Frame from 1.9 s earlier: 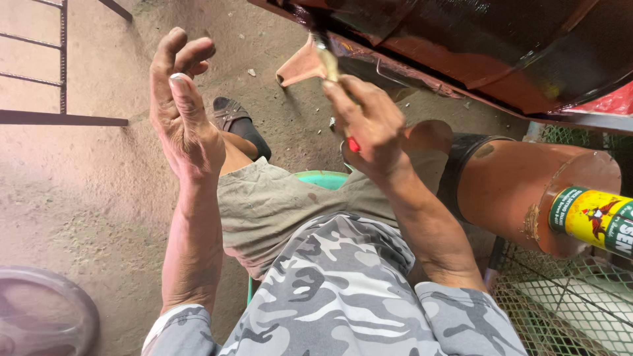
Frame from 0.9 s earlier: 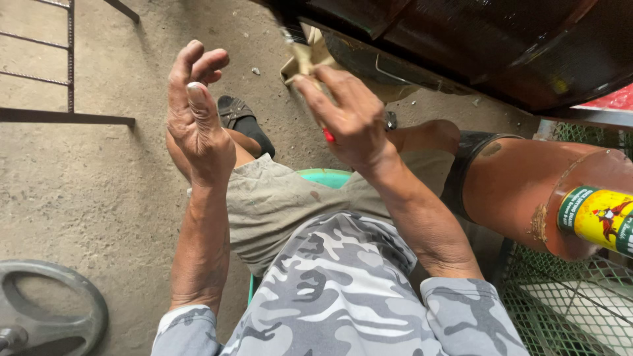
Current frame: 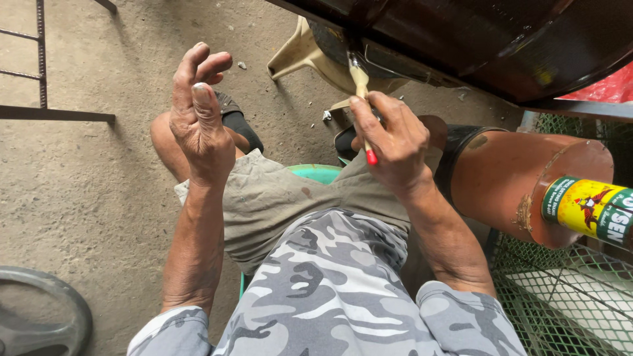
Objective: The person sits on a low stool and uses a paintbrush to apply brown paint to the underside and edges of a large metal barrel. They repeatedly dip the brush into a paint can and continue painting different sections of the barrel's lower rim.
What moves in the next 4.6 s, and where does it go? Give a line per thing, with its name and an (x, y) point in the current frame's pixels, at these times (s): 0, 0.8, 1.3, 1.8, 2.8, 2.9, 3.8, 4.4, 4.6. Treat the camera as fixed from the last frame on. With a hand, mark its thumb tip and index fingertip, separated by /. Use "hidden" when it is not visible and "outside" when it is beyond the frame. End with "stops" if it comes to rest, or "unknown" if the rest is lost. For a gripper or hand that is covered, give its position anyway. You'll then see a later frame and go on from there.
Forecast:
paintbrush with red-tipped cream handle: (361, 91) (348, 95) (361, 81) (373, 90) (291, 52) (321, 56) (381, 91) (380, 94) (395, 99)
left hand: (203, 90)/(201, 49) (209, 92)/(208, 57) (212, 93)/(211, 57) (219, 93)/(218, 54) (218, 98)/(216, 64) (219, 97)/(217, 65) (234, 89)/(233, 58) (241, 90)/(241, 60) (246, 87)/(246, 58)
right hand: (354, 123)/(355, 99) (343, 121)/(342, 106) (360, 106)/(358, 90) (362, 118)/(368, 97) (286, 76)/(286, 55) (314, 82)/(315, 59) (368, 126)/(374, 101) (367, 131)/(374, 102) (375, 129)/(390, 103)

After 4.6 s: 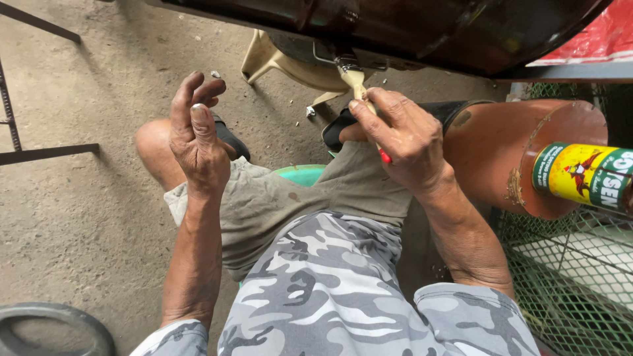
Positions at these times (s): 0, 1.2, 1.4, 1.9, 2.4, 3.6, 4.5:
paintbrush with red-tipped cream handle: (360, 96) outside outside outside outside outside (418, 79)
left hand: (202, 110)/(198, 78) (591, 200)/outside (583, 202)/(632, 178) (587, 208)/outside (585, 210)/outside (467, 169)/(493, 139) (341, 145)/(342, 115)
right hand: (346, 130)/(354, 102) outside outside outside outside outside (462, 96)/(443, 83)

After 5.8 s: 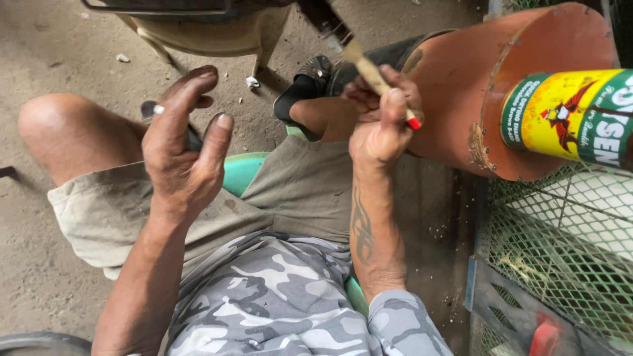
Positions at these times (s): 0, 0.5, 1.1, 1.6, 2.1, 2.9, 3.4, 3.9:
paintbrush with red-tipped cream handle: (362, 63) (421, 86) (393, 88) (427, 75) (421, 75) (419, 79) (385, 75) (292, 94)
left hand: (229, 119)/(209, 87) (229, 116)/(210, 85) (227, 119)/(209, 83) (229, 121)/(211, 84) (233, 119)/(217, 90) (233, 122)/(216, 93) (220, 128)/(201, 94) (218, 130)/(198, 95)
right hand: (400, 99)/(390, 73) (434, 132)/(438, 103) (405, 124)/(411, 94) (432, 118)/(444, 87) (425, 119)/(434, 86) (429, 119)/(436, 88) (396, 116)/(407, 81) (305, 126)/(294, 117)

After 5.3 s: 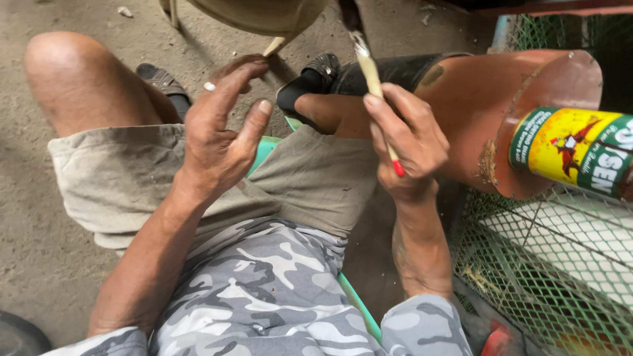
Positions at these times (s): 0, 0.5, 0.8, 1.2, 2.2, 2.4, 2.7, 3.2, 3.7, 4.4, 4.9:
paintbrush with red-tipped cream handle: (371, 77) (459, 70) (475, 76) (457, 77) (263, 57) (277, 43) (336, 55) (305, 54) (382, 64) (293, 54) (282, 58)
left hand: (266, 104)/(259, 70) (271, 106)/(261, 73) (271, 106)/(260, 74) (269, 110)/(261, 73) (244, 105)/(230, 67) (242, 106)/(227, 68) (243, 105)/(228, 69) (231, 102)/(212, 64) (234, 102)/(219, 64) (235, 102)/(218, 64) (238, 104)/(222, 67)
right hand: (379, 116)/(376, 98) (449, 107)/(458, 83) (463, 115)/(474, 92) (445, 112)/(455, 88) (282, 93)/(258, 78) (286, 79)/(266, 62) (334, 85)/(319, 73) (319, 85)/(295, 68) (380, 94)/(372, 75) (288, 83)/(278, 51) (277, 98)/(269, 70)

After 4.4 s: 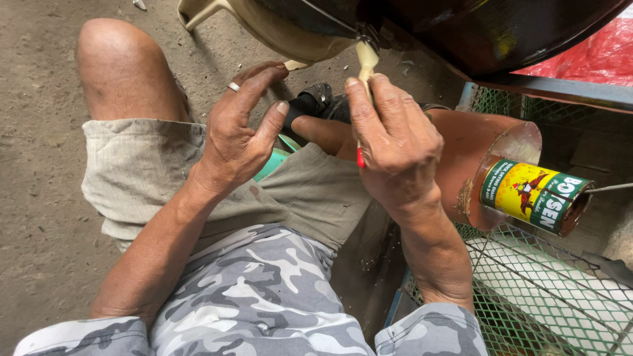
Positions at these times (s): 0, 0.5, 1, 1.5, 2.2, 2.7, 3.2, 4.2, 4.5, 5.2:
paintbrush with red-tipped cream handle: (365, 79) (354, 80) (390, 96) (331, 85) (333, 67) (338, 85) (381, 83) (428, 109) (357, 80) (379, 110)
left hand: (285, 107)/(281, 71) (287, 110)/(283, 74) (282, 112)/(280, 77) (279, 112)/(275, 76) (282, 112)/(278, 77) (281, 113)/(277, 77) (279, 113)/(277, 78) (272, 101)/(268, 63) (276, 103)/(273, 67) (280, 110)/(276, 74)
right hand: (350, 101)/(356, 74) (336, 112)/(343, 87) (382, 124)/(379, 105) (325, 109)/(318, 89) (336, 97)/(324, 75) (335, 117)/(328, 95) (379, 111)/(376, 93) (429, 136)/(428, 112) (363, 121)/(371, 94) (379, 153)/(386, 129)

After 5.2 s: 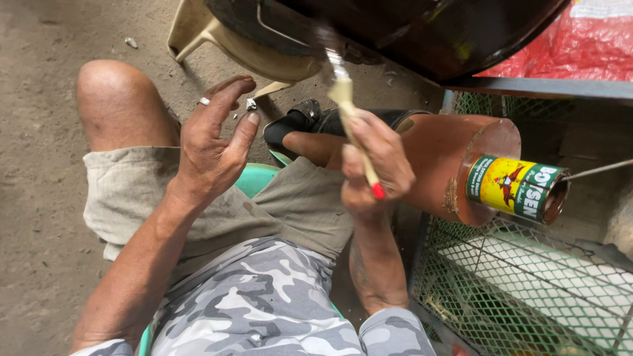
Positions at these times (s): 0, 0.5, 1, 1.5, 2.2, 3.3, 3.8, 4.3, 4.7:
paintbrush with red-tipped cream handle: (347, 109) (361, 105) (414, 129) (397, 130) (371, 87) (284, 88) (277, 62) (256, 54) (286, 88)
left hand: (256, 117)/(248, 83) (251, 116)/(245, 83) (251, 115)/(246, 80) (249, 122)/(240, 85) (248, 123)/(241, 90) (245, 120)/(237, 84) stops
right hand: (351, 149)/(356, 125) (366, 144)/(372, 115) (418, 153)/(428, 124) (402, 160)/(414, 131) (379, 123)/(388, 97) (293, 121)/(289, 105) (289, 95)/(275, 74) (270, 92)/(252, 71) (300, 116)/(283, 103)

